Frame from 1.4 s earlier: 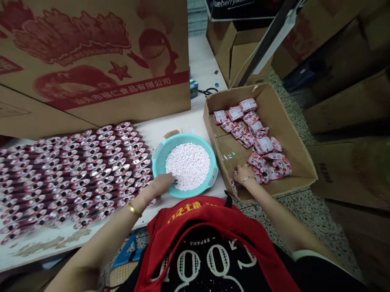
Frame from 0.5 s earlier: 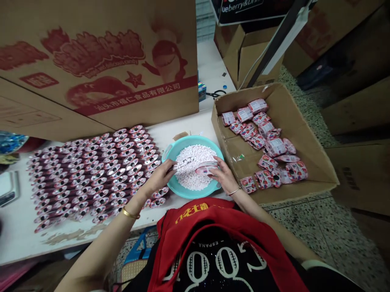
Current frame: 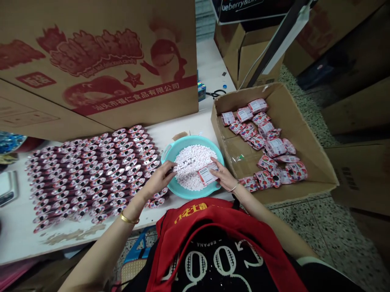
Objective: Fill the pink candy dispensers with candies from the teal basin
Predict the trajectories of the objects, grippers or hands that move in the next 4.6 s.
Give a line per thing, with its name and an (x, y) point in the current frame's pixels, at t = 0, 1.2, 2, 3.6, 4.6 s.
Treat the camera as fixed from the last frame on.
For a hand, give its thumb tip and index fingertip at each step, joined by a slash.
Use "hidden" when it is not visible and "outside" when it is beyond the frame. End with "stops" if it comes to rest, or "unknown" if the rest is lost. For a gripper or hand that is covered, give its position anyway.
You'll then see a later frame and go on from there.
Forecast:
metal scoop: (185, 165) hidden (191, 168) (186, 152) (189, 164)
pink candy dispenser pouch: (208, 174) (215, 166) (202, 167) (152, 127) (152, 127)
left hand: (177, 172)/(179, 167) (192, 167)/(197, 166) (185, 171)/(189, 168) (177, 152)/(180, 148) (182, 169)/(184, 167)
right hand: (209, 171)/(209, 158) (212, 169)/(216, 162) (205, 170)/(203, 164) unknown

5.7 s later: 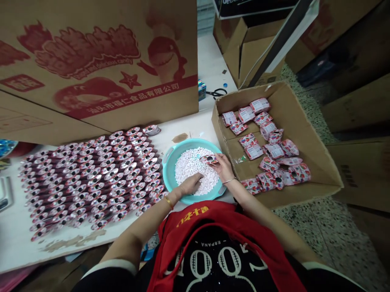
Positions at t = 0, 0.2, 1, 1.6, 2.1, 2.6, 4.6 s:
metal scoop: (199, 179) (200, 180) (193, 162) (170, 127) (181, 139) hidden (198, 185)
pink candy dispenser pouch: (210, 159) (208, 159) (202, 165) (171, 133) (157, 134) stops
pink candy dispenser pouch: (254, 151) (254, 151) (254, 151) (248, 140) (257, 148) (235, 161) (214, 160)
left hand: (199, 183)/(204, 178) (197, 185)/(200, 179) (187, 169)/(190, 164) (169, 136)/(168, 131) (174, 146)/(175, 141) unknown
right hand: (216, 154)/(217, 156) (214, 154)/(215, 156) (207, 159)/(208, 162) (242, 143)/(256, 136) (252, 150)/(258, 143) (233, 162)/(236, 152) (212, 165)/(214, 156)

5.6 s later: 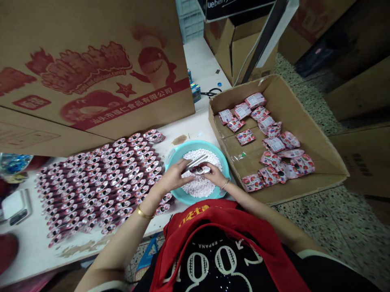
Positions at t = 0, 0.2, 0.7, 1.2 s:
metal scoop: (197, 161) (200, 166) (161, 138) (182, 162)
pink candy dispenser pouch: (200, 170) (198, 172) (162, 144) (160, 146)
left hand: (195, 177)/(195, 164) (193, 174)/(193, 168) (163, 145)/(160, 139) (179, 171)/(179, 165)
right hand: (201, 174)/(200, 167) (198, 175)/(197, 168) (218, 193)/(228, 198) (214, 186)/(215, 186)

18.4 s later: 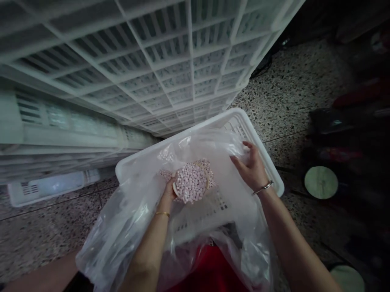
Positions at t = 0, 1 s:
small yellow bowl: (191, 182) (216, 213)
large clear plastic bag: (183, 207) (211, 244)
left hand: (177, 176)/(183, 175) (194, 201)/(194, 182)
right hand: (233, 156)/(243, 143) (307, 283)/(301, 261)

